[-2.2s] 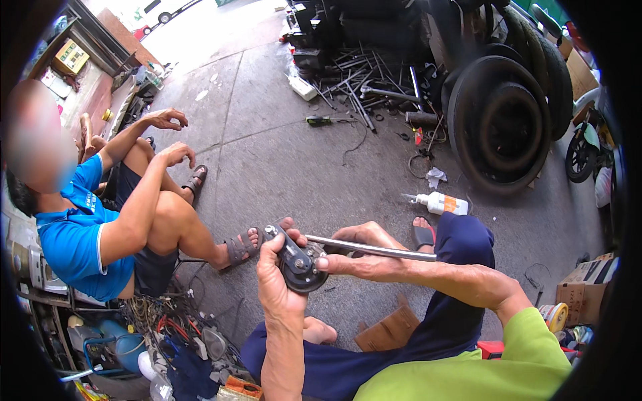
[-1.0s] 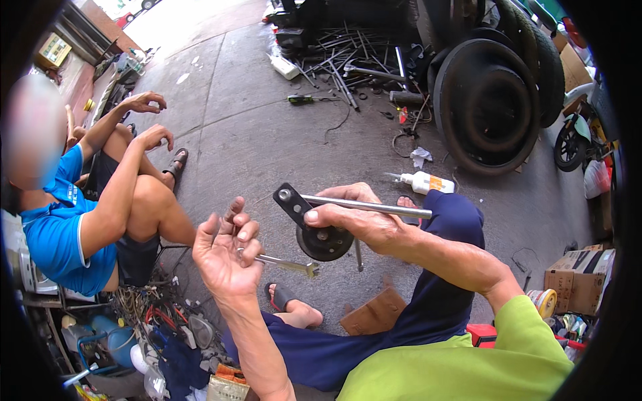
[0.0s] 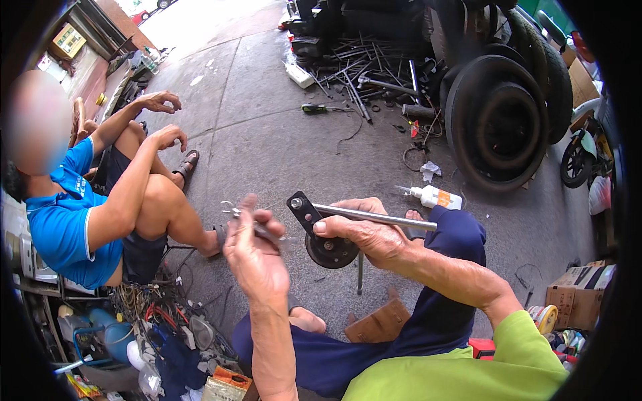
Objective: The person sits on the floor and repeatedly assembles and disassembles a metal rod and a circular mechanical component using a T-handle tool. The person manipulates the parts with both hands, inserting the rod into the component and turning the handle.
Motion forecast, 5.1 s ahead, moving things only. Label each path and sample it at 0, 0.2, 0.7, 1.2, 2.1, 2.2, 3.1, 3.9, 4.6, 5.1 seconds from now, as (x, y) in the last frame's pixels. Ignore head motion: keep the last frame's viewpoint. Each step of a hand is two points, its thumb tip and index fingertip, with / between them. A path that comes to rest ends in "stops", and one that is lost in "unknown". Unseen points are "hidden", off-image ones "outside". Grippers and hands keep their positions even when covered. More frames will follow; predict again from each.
black disc horn with mounting bracket: (329, 244) (338, 241) (334, 241) (330, 242) (319, 245) (317, 246) (280, 231) (182, 260) (188, 259) (196, 254)
steel T-handle socket wrench: (369, 218) (378, 214) (371, 214) (368, 213) (354, 217) (354, 219) (364, 214) (354, 200) (346, 185) (326, 212)
small open-end spanner: (254, 223) (236, 230) (304, 251) (297, 248) (291, 268) (287, 268) hidden (182, 270) (193, 268) (199, 264)
left hand: (247, 211)/(251, 197) (227, 209)/(234, 195) (301, 219)/(304, 212) (286, 222)/(288, 204) (287, 245)/(286, 230) (288, 244)/(285, 230) (274, 229)/(264, 229) (189, 252)/(181, 258) (200, 251)/(190, 256) (204, 246)/(197, 254)
right hand: (319, 226)/(317, 224) (327, 227)/(323, 219) (321, 233)/(324, 213) (321, 231)/(324, 213) (313, 243)/(317, 223) (311, 247)/(315, 226) (320, 203)/(328, 192) (411, 154)/(408, 190) (445, 135)/(427, 182) (434, 146)/(416, 195)

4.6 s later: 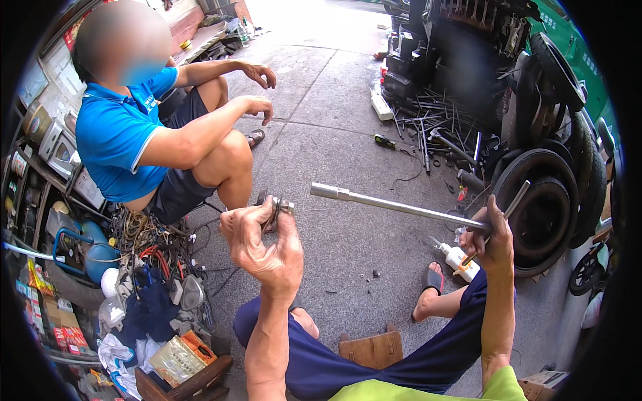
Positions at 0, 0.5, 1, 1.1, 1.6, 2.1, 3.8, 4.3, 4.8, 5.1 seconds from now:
black disc horn with mounting bracket: (269, 211) (274, 211) (271, 211) (276, 213) (352, 255) (368, 277) (354, 273) (359, 270) (349, 257) (344, 247)
steel T-handle socket wrench: (411, 210) (392, 224) (394, 226) (400, 231) (444, 218) (457, 203) (420, 174) (412, 174) (420, 167) (406, 188)
left hand: (283, 209)/(275, 209) (285, 207)/(275, 211) (276, 207)/(272, 209) (280, 209)/(277, 208) (347, 236)/(345, 231) (368, 256)/(366, 255) (365, 250)/(366, 250) (372, 250)/(371, 248) (357, 234)/(356, 233) (350, 222)/(349, 221)
right hand: (498, 197)/(473, 229) (490, 200)/(464, 234) (495, 217)/(459, 242) (502, 227)/(464, 256) (477, 226)/(462, 199) (446, 212)/(432, 200) (400, 182)/(404, 177) (403, 179)/(414, 178) (408, 178)/(408, 166) (406, 180)/(414, 178)

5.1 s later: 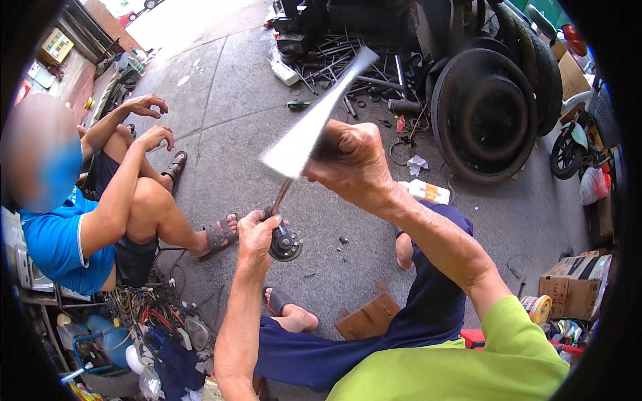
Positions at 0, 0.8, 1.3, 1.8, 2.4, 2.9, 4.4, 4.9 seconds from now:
black disc horn with mounting bracket: (284, 243) (271, 233) (273, 235) (272, 239) (199, 210) (205, 210) (293, 251) (300, 248)
steel T-handle socket wrench: (291, 175) (297, 163) (289, 168) (309, 164) (280, 167) (282, 173) (292, 184) (290, 173)
left hand: (277, 216)/(277, 214) (260, 207)/(258, 205) (265, 211)/(264, 208) (269, 216)/(267, 213) (201, 203)/(203, 200) (208, 206)/(201, 199) (294, 224)/(295, 222) (304, 220)/(307, 224)
right hand: (284, 168)/(297, 158) (275, 175)/(282, 168) (277, 187)/(270, 171) (274, 177)/(286, 174) (282, 171)/(270, 164) (270, 169)/(270, 170) (273, 202)/(269, 189) (283, 199)/(284, 184)

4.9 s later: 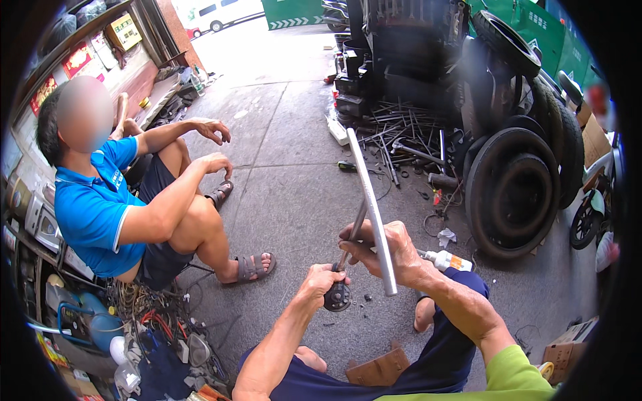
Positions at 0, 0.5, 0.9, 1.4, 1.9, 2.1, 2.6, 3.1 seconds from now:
black disc horn with mounting bracket: (336, 295) (341, 306) (318, 303) (280, 291) (265, 276) (266, 263) (260, 271) (264, 291)
steel T-handle socket wrench: (356, 229) (359, 240) (368, 239) (351, 272) (332, 299) (328, 293) (332, 281) (336, 278)
left hand: (344, 272)/(347, 275) (352, 284)/(355, 287) (337, 284)/(332, 287) (295, 286)/(283, 282) (267, 276)/(264, 275) (270, 258)/(262, 265) (267, 270)/(271, 268) (271, 278)/(274, 275)
right hand: (346, 248)/(349, 237) (351, 245)/(362, 189) (376, 222)/(380, 179) (372, 283)/(370, 273) (368, 325)/(355, 311) (372, 325)/(355, 309) (380, 296)/(360, 285) (381, 292)/(362, 281)

